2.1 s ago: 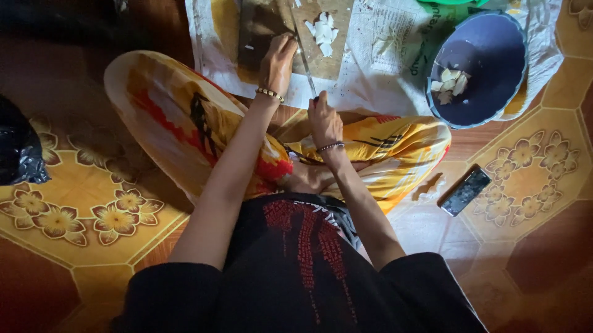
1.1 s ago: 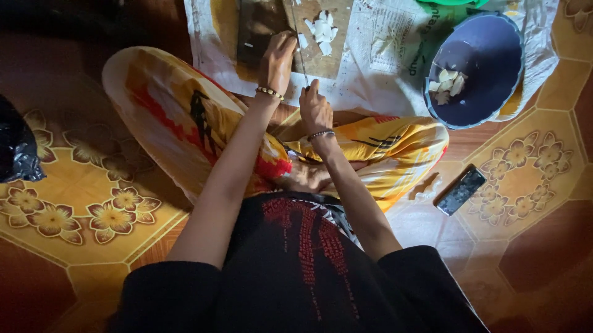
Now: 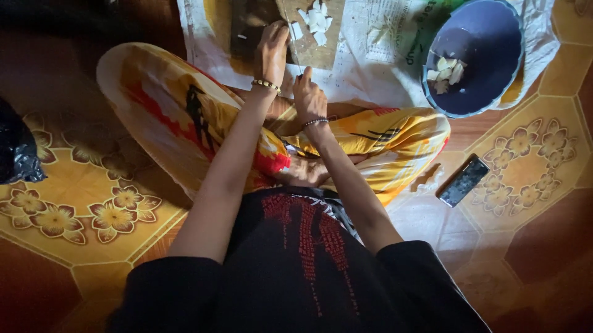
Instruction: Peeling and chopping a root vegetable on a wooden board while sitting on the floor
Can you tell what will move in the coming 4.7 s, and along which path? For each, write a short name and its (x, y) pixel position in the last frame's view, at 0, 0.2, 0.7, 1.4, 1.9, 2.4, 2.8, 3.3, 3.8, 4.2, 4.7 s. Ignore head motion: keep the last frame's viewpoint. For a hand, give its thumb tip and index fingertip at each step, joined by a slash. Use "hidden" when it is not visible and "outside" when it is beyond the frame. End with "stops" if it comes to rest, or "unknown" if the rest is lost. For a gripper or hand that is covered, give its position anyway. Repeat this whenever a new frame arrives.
kitchen knife with red and black handle: (296, 50) (290, 40) (316, 48) (306, 60) (300, 43) (297, 49) (301, 57) (301, 52) (299, 46) (302, 55) (298, 50)
left hand: (284, 40)/(290, 29) (283, 40)/(288, 30) (281, 50)/(288, 24) (289, 40)/(294, 30) (285, 39)/(291, 30) (286, 41)/(291, 35) (286, 44)/(295, 29) (287, 45)/(294, 33) (288, 46)/(293, 38) (292, 44)/(298, 41) (286, 50)/(292, 39)
right hand: (295, 77)/(308, 70) (293, 69)/(306, 55) (318, 83)/(327, 81) (314, 92)/(323, 88) (304, 77)/(315, 70) (301, 82)/(312, 75) (306, 87)/(317, 79) (307, 81)/(316, 78) (305, 79)/(315, 73) (304, 88)/(313, 84) (304, 83)/(314, 74)

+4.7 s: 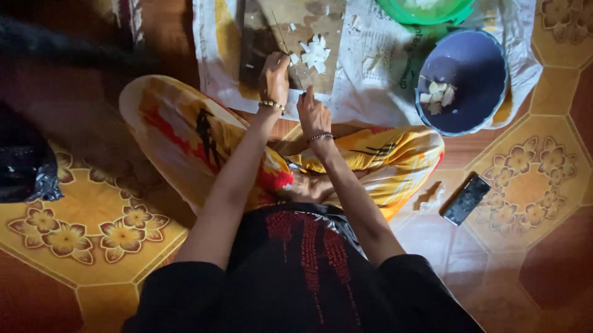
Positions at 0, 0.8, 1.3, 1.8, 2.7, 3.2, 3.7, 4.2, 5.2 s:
right hand: (301, 100)/(310, 92) (304, 104)/(312, 101) (299, 98)/(309, 92) (303, 109)/(312, 104) (301, 95)/(311, 87) (296, 100)/(307, 94) (303, 103)/(310, 97) (303, 96)/(313, 87) (301, 100)/(309, 95)

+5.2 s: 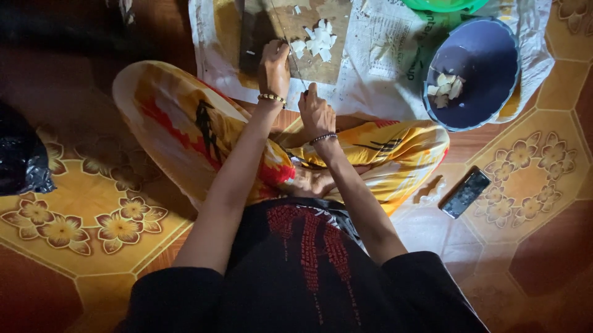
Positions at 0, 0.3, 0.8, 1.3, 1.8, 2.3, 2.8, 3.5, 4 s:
kitchen knife with red and black handle: (297, 67) (291, 52) (296, 71) (300, 64) (300, 71) (298, 76) (294, 62) (298, 69) (299, 67)
right hand: (304, 95)/(312, 89) (298, 85)/(309, 68) (303, 98)/(312, 90) (306, 94)/(316, 84) (303, 98)/(314, 93) (305, 102)/(313, 98) (301, 92)/(309, 88) (304, 97)/(313, 89) (305, 94)/(315, 85)

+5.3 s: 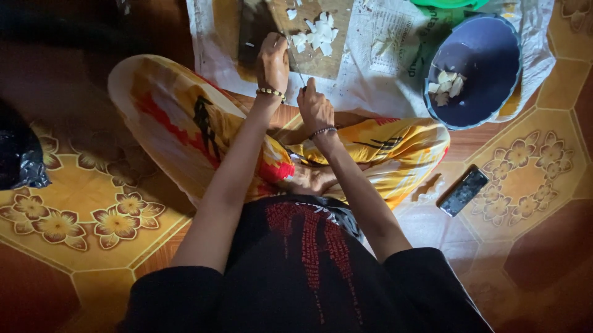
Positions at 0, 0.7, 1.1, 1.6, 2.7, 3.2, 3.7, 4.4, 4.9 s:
kitchen knife with red and black handle: (296, 63) (295, 65) (293, 53) (297, 64) (291, 57) (290, 57) (288, 55) (317, 44) (345, 55)
left hand: (281, 50)/(286, 45) (277, 50)/(282, 44) (280, 51)/(284, 43) (280, 49)/(285, 45) (275, 53)/(282, 44) (273, 53)/(278, 47) (273, 53)/(279, 40) (282, 46)/(287, 34) (278, 20)/outside
right hand: (302, 90)/(312, 80) (303, 93)/(311, 84) (301, 83)/(313, 70) (304, 93)/(312, 87) (301, 85)/(310, 69) (299, 84)/(309, 72) (297, 83)/(307, 69) (322, 66)/(325, 68) (350, 84)/(357, 63)

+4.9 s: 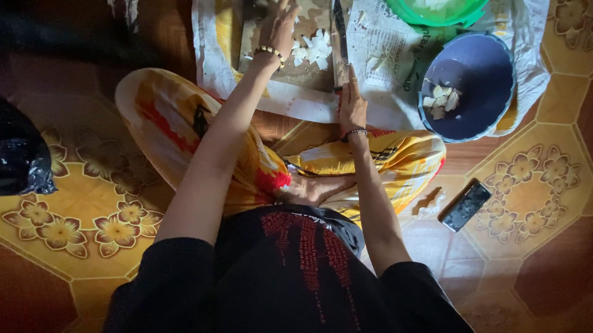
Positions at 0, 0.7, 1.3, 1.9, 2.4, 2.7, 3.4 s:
kitchen knife with red and black handle: (340, 59) (313, 63) (346, 42) (362, 38) (377, 34) (330, 61) (302, 52)
pile of white root slices: (314, 49) (309, 44) (345, 13) hidden hidden hidden hidden
few small white root bits: hidden hidden hidden (314, 31) (314, 31) (296, 43) (299, 31)
left hand: (277, 29)/(298, 6) (306, 64)/(304, 27) (338, 32)/outside unknown
right hand: (346, 87)/(352, 67) (324, 86)/(330, 65) (350, 69)/(359, 44) (477, 25)/outside (383, 76)/(392, 51) (336, 92)/(341, 71) (314, 82)/(315, 59)

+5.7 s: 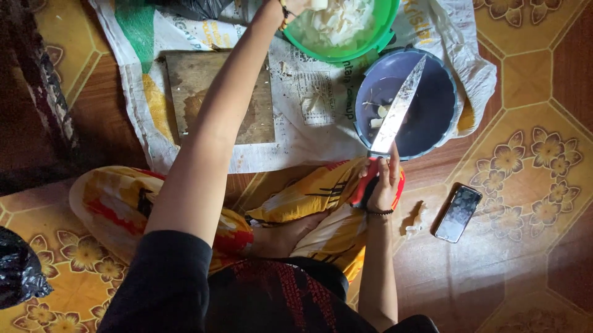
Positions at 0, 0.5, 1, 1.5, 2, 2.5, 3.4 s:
kitchen knife with red and black handle: (393, 122) (389, 119) (363, 121) (253, 116) (227, 109) (225, 103) (230, 103)
round peeled white root chunk: hidden hidden (236, 70) (233, 106) (217, 107) (217, 105) (225, 102)
right hand: (385, 159)/(395, 140) (380, 157)/(390, 135) (358, 157)/(358, 153) (267, 145)/(269, 141) (239, 133)/(245, 132) (240, 130)/(244, 120) (245, 129)/(252, 120)

